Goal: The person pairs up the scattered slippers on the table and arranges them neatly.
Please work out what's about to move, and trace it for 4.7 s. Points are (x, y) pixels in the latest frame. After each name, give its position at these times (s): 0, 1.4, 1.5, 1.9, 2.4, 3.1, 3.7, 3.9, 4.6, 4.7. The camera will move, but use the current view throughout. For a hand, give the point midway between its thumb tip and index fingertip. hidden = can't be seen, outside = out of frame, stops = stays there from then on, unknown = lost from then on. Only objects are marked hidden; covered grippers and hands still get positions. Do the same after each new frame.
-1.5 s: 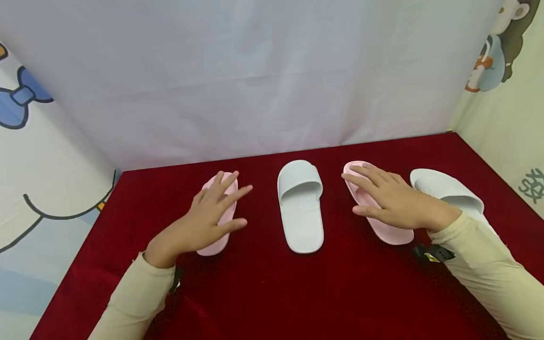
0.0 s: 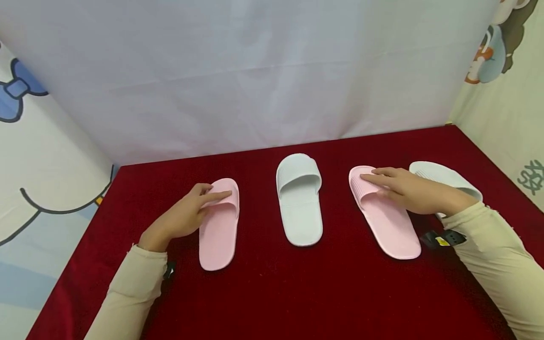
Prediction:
pink slipper: (219, 225) (235, 241) (236, 241) (242, 244) (249, 247) (255, 251) (260, 253) (262, 253) (268, 254) (269, 251)
pink slipper: (384, 212) (379, 222) (378, 222) (375, 225) (371, 228) (365, 234) (360, 239) (357, 241) (348, 244) (347, 244)
left hand: (219, 199) (234, 214) (235, 214) (239, 214) (246, 216) (251, 219) (256, 220) (258, 220) (264, 219) (264, 219)
right hand: (362, 184) (363, 194) (362, 194) (357, 196) (354, 198) (347, 202) (342, 207) (340, 208) (332, 211) (331, 211)

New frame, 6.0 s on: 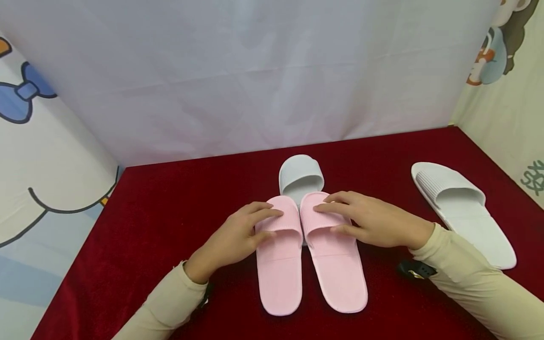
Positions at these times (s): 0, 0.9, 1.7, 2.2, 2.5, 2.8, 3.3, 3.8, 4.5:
pink slipper: (279, 255) (267, 254) (238, 254) (222, 255) (219, 251) (217, 247) (217, 236) (214, 225) (216, 217)
pink slipper: (333, 252) (319, 251) (289, 250) (272, 249) (268, 245) (265, 241) (263, 229) (258, 218) (258, 210)
left hand: (275, 221) (265, 220) (237, 220) (222, 223) (217, 219) (215, 215) (215, 206) (213, 197) (214, 192)
right hand: (319, 218) (305, 217) (276, 217) (259, 218) (255, 215) (252, 211) (250, 202) (244, 192) (245, 187)

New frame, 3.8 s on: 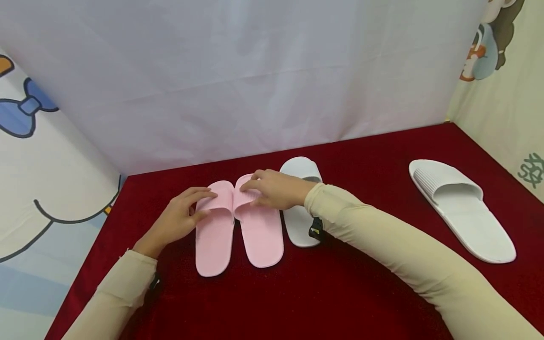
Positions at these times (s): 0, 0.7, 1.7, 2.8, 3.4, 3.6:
pink slipper: (215, 229) (216, 221) stops
left hand: (213, 201) (215, 196) (216, 197) (220, 197) (297, 195) (306, 187)
right hand: (244, 196) (245, 190) (246, 191) (334, 192) (369, 179) (384, 177)

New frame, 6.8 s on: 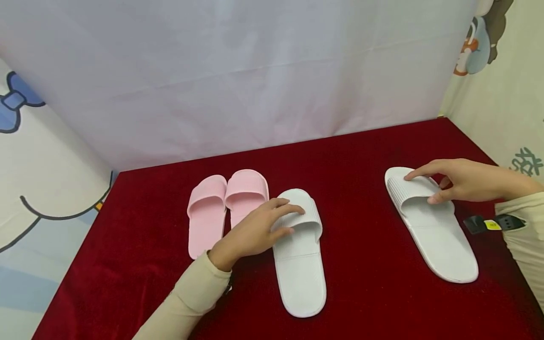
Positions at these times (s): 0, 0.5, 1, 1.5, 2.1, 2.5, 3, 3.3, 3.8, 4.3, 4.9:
white slipper: (299, 253) (300, 254) (303, 256) (303, 258) (303, 258) (304, 258) (302, 256) (300, 254) (299, 246) (299, 235) (299, 228)
white slipper: (430, 224) (405, 236) (393, 242) (380, 247) (366, 250) (361, 252) (359, 251) (358, 250) (353, 243) (352, 231) (350, 223)
right hand: (406, 191) (383, 200) (371, 207) (359, 210) (345, 213) (339, 214) (338, 214) (337, 213) (335, 207) (334, 198) (333, 191)

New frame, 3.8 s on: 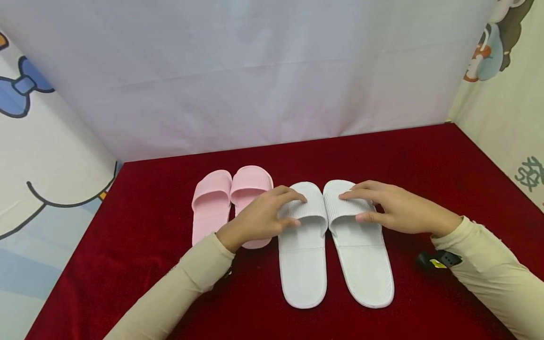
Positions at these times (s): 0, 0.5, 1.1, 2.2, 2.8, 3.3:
white slipper: (303, 245) (303, 233) (303, 226) (300, 212) (298, 204) (297, 204)
white slipper: (358, 244) (357, 231) (355, 224) (351, 210) (348, 201) (346, 201)
left hand: (298, 211) (298, 203) (298, 196) (296, 185) (295, 179) (293, 179)
right hand: (340, 207) (340, 198) (339, 191) (336, 180) (333, 173) (330, 173)

